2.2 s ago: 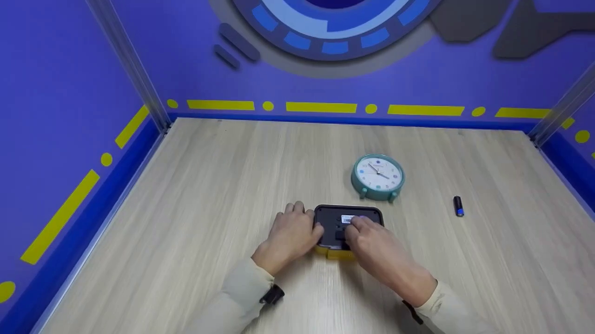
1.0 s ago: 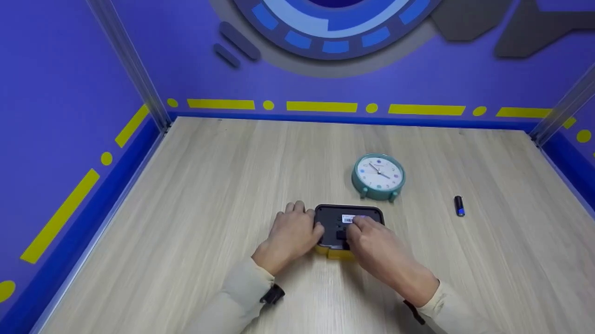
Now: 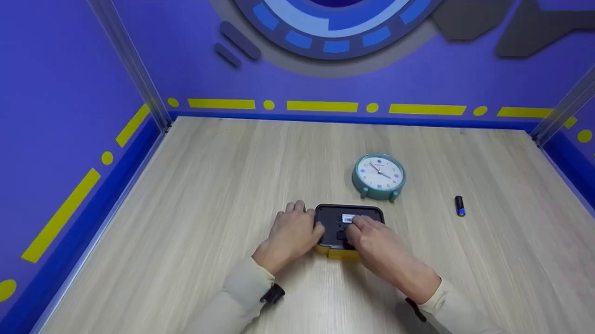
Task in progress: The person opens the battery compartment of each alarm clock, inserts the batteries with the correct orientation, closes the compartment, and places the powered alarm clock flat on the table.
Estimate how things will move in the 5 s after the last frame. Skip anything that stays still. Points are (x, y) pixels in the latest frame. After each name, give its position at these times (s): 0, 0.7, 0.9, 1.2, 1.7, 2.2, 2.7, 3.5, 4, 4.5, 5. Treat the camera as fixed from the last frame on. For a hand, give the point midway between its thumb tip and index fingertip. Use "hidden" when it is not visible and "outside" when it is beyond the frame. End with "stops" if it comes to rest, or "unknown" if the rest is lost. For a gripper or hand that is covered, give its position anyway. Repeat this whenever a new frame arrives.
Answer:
black battery cover: (344, 236) (347, 236) (349, 236) (349, 236) (349, 235) (349, 235) (349, 235) (349, 235) (349, 235) (351, 231) (356, 230)
right hand: (356, 240) (359, 231) (366, 226) (370, 228) (375, 233) (373, 233) (373, 234) (376, 230) (384, 227) stops

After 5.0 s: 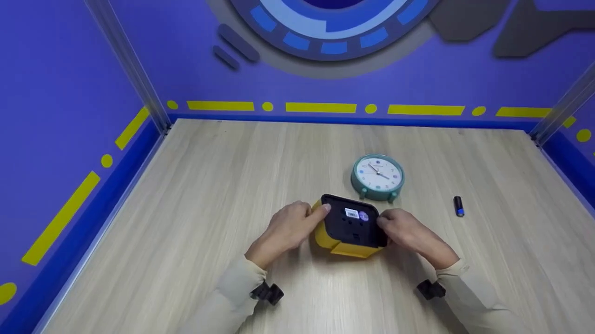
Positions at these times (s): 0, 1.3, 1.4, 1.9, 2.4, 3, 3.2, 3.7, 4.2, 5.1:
yellow rectangular alarm clock: (351, 226) (353, 227) (353, 226) (354, 226) (361, 226) (368, 225) (370, 225) (371, 229) (366, 232) (351, 235)
left hand: (322, 219) (343, 211) (343, 212) (340, 220) (342, 231) (350, 240) (351, 242) (351, 242) (344, 241) (328, 239)
right hand: (382, 228) (358, 220) (359, 218) (361, 217) (378, 207) (394, 216) (398, 220) (406, 222) (404, 231) (388, 241)

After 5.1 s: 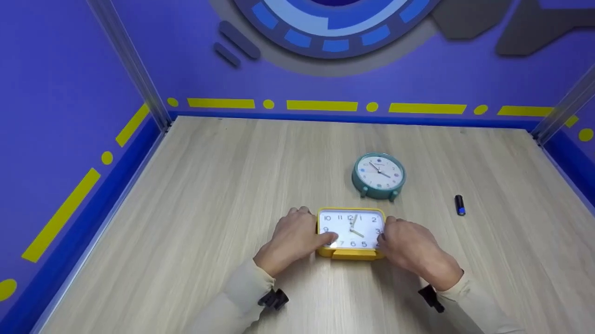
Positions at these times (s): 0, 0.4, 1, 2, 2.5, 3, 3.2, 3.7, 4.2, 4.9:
yellow rectangular alarm clock: (351, 233) (349, 233) (340, 229) (311, 209) (302, 199) (295, 188) (293, 185) (290, 178) stops
left hand: (329, 237) (326, 238) (317, 236) (290, 216) (282, 204) (277, 189) (274, 184) (270, 178) (270, 177) (285, 161)
right hand: (389, 240) (387, 240) (378, 239) (346, 214) (336, 204) (328, 195) (325, 190) (321, 181) (321, 182) (332, 186)

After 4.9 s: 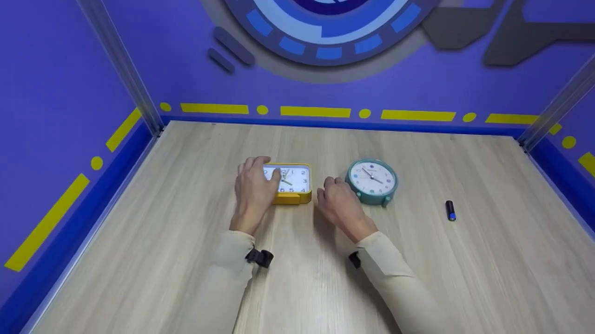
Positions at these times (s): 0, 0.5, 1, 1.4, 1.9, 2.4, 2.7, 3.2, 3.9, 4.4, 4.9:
teal round alarm clock: (372, 181) (372, 181) (372, 181) (372, 181) (371, 181) (371, 181) (371, 181) (369, 186) (363, 201) (358, 211) (352, 221)
left hand: (278, 167) (317, 176) (343, 190) (354, 195) (365, 201) (364, 202) (365, 204) (362, 209) (354, 226) (349, 237) (344, 251)
right hand: (325, 192) (340, 191) (369, 190) (389, 193) (396, 200) (394, 201) (393, 201) (392, 207) (385, 225) (380, 237) (375, 250)

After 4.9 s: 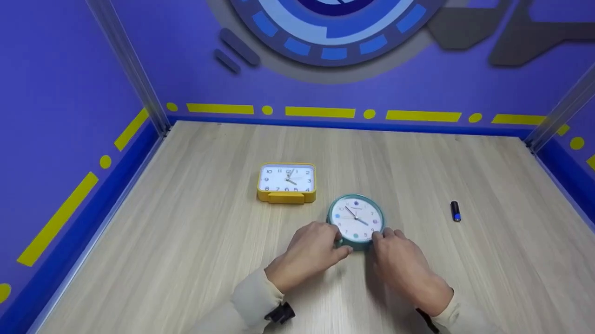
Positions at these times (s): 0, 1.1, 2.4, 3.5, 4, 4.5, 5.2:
left hand: (347, 251) (341, 263) (328, 236) (329, 231) (330, 226) (340, 220) (339, 215)
right hand: (379, 250) (376, 259) (370, 243) stops

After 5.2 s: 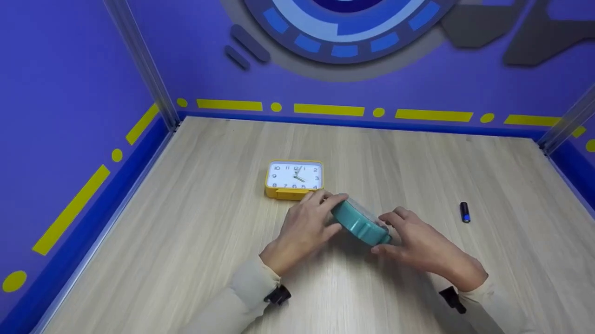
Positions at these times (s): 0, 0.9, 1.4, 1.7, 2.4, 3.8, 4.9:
teal round alarm clock: (360, 221) (359, 215) (358, 217) (357, 217) (354, 224) (351, 237) (351, 240)
left hand: (346, 213) (339, 210) (335, 221) (335, 220) (333, 223) (333, 229) (333, 231)
right hand: (378, 238) (384, 230) (384, 225) (386, 220) (383, 226) (381, 240) (380, 243)

